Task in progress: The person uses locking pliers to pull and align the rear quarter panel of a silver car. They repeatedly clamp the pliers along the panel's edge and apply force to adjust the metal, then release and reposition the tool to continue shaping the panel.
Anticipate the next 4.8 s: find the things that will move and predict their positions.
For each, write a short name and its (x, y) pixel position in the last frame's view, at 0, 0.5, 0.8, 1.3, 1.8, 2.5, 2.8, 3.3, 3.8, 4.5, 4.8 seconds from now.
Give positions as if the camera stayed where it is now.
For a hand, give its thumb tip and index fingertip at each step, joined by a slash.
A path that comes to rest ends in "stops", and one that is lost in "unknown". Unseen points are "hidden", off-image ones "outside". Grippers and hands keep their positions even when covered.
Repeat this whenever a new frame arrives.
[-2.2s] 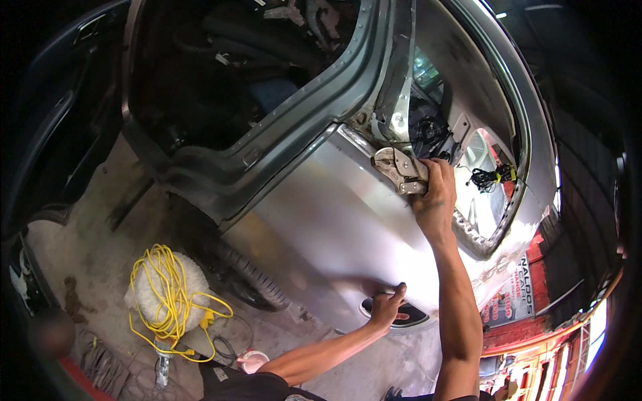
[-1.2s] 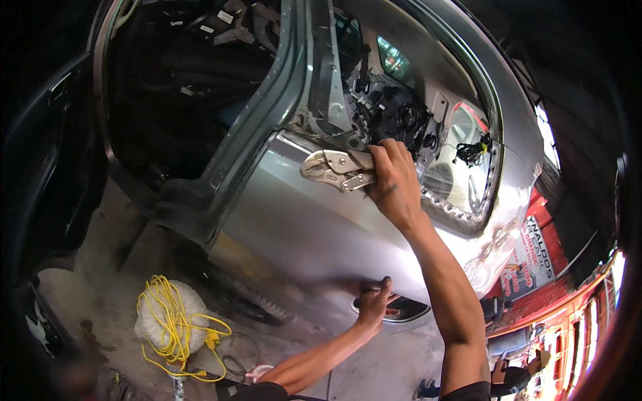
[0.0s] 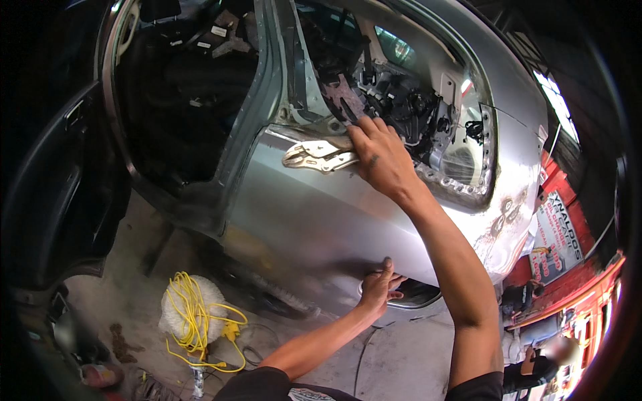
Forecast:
locking pliers with yellowish handles: (323, 155) (460, 166) (425, 233) (431, 195) (435, 132) (494, 197) (525, 246) (525, 262) (521, 254) (513, 248) (516, 248)
silver rear quarter panel: (371, 226) (376, 221) (374, 223) (381, 224) (395, 223) (400, 228) (400, 232) (399, 227) (411, 225) (433, 232) (447, 240)
left hand: (390, 260)/(400, 268) (397, 258)/(408, 269) (403, 259)/(413, 269) (407, 262)/(416, 272) (401, 261)/(406, 270) (393, 259)/(400, 268) (390, 257)/(398, 265) (379, 255)/(387, 263) (374, 251)/(379, 250) (339, 243)/(342, 236) (334, 234)/(342, 220)
right hand: (365, 149)/(356, 134) (452, 155)/(438, 173) (412, 258)/(413, 235) (436, 247)/(430, 202) (449, 159)/(432, 115) (491, 215)/(504, 189) (506, 253)/(507, 256) (514, 264)/(513, 264) (513, 260)/(514, 257) (506, 262)/(505, 260) (507, 262)/(506, 264)

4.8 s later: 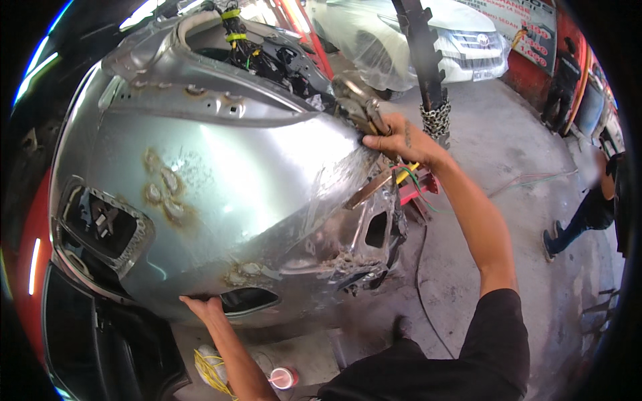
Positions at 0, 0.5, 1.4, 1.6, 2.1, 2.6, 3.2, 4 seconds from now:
locking pliers with yellowish handles: (363, 108) (365, 120) (385, 112) (385, 112) (393, 109) (401, 134) (416, 158) (408, 143)
silver rear quarter panel: (206, 246) (204, 253) (201, 236) (202, 237) (199, 235) (203, 228) (251, 252) (250, 316)
left hand: (177, 294)/(186, 276) (183, 296)/(189, 283) (188, 293)/(193, 278) (188, 293)/(192, 278) (189, 290)/(193, 275) (176, 297)/(184, 285) (179, 309)/(176, 303) (192, 336)/(194, 335)
right hand: (366, 143)/(380, 140) (365, 148)/(369, 137) (373, 136)/(386, 135) (375, 137)/(393, 139) (378, 134)/(389, 130) (385, 160)/(387, 146) (386, 175)/(371, 169) (390, 170)/(369, 154)

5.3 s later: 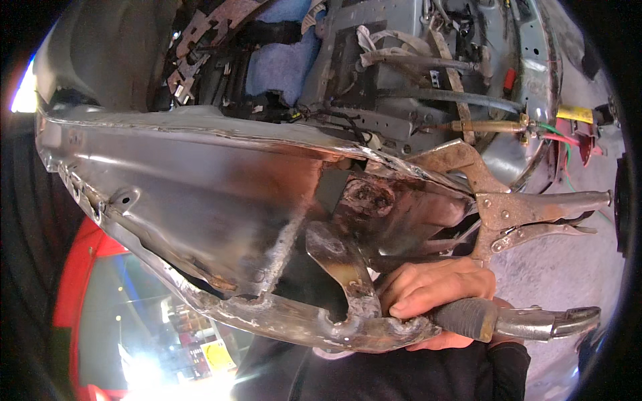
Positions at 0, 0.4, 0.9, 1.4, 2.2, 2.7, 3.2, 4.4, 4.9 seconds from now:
locking pliers with yellowish handles: (512, 323) (511, 334) (517, 350) (443, 333) (529, 369) hidden hidden hidden hidden
silver rear quarter panel: (231, 301) (221, 298) (257, 219) (227, 195) (230, 177) (250, 159) (268, 130) (255, 144) (256, 148)
left hand: (239, 227)/(248, 219) (234, 228)/(244, 220) (232, 207)/(241, 193) (236, 199)/(243, 184) (237, 203)/(241, 189) (241, 194)/(243, 182) (240, 194)/(242, 182) (264, 192)/(233, 191) (259, 192)/(235, 193)
right hand: (392, 350)/(387, 305) (400, 361)/(390, 309) (427, 321)/(448, 277) (402, 308)/(457, 294) (487, 299)/(567, 291) (511, 326)/(596, 253) unknown

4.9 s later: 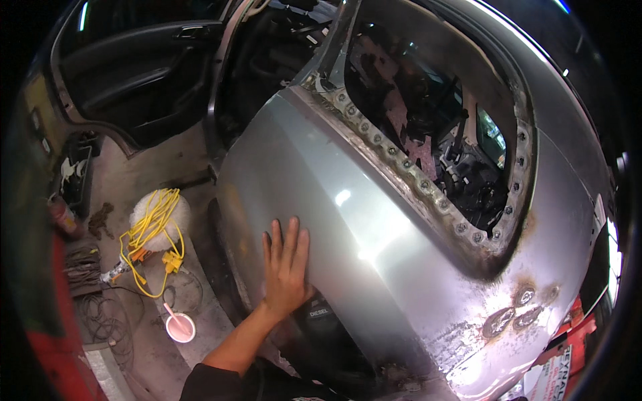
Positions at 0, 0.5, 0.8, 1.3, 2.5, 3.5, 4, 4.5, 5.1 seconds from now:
locking pliers with yellowish handles: hidden hidden hidden outside (425, 200) (419, 110) (400, 126) (408, 118) (419, 113)
silver rear quarter panel: (391, 266) (390, 262) (385, 267) (393, 257) (362, 233) (378, 251) (378, 248) stops
left hand: (316, 269)/(305, 231) (317, 272)/(328, 240) (310, 270)/(319, 236) (322, 281)/(334, 243) (328, 286)/(345, 248) (327, 288)/(345, 254) (327, 288)/(345, 254) (329, 293)/(345, 252) unknown
right hand: outside/(495, 400) outside/(496, 399) outside/(494, 400) outside (373, 274)/(413, 209) (453, 137)/(436, 115) (430, 156)/(413, 129) (443, 153)/(418, 122) (462, 131)/(440, 110)

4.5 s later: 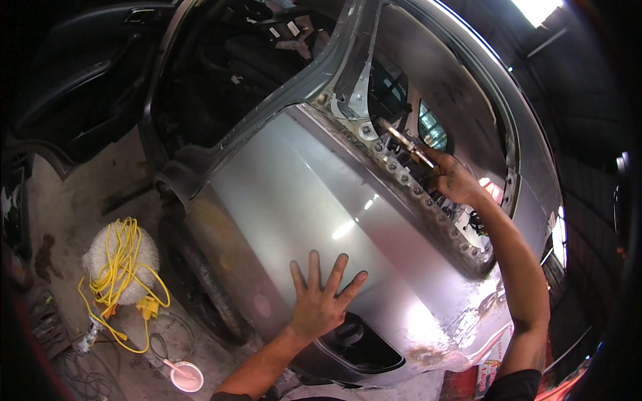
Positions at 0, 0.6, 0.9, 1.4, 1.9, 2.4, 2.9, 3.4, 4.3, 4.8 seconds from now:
locking pliers with yellowish handles: (408, 144) (420, 142) (421, 134) (427, 134) (427, 131) (428, 138) (428, 136) (421, 132) (420, 136) (414, 132)
right hand: (441, 180)/(416, 148) (461, 166)/(438, 139) (470, 153)/(447, 133) (476, 150)/(459, 134) (475, 145)/(462, 130) (478, 163)/(457, 146) (473, 161)/(437, 134) (473, 152)/(434, 126) (468, 150)/(455, 135) (457, 144)/(451, 133)

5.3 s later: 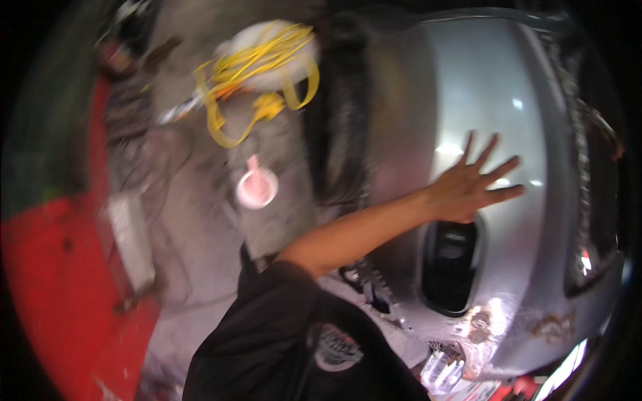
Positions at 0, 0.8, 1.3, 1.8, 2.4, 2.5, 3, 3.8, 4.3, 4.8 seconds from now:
locking pliers with yellowish handles: (587, 107) (579, 93) (589, 121) (588, 108) (594, 119) (595, 121) (602, 132) (610, 149) stops
silver rear quarter panel: (507, 216) (518, 222) (507, 195) (517, 189) (537, 206) stops
left hand: (474, 214)/(520, 194) (463, 193)/(505, 171) (465, 223)/(502, 194) (466, 177)/(499, 162) (602, 141)/(604, 130) (609, 148)/(604, 143) (603, 157)/(599, 145) (606, 143)/(601, 136) stops

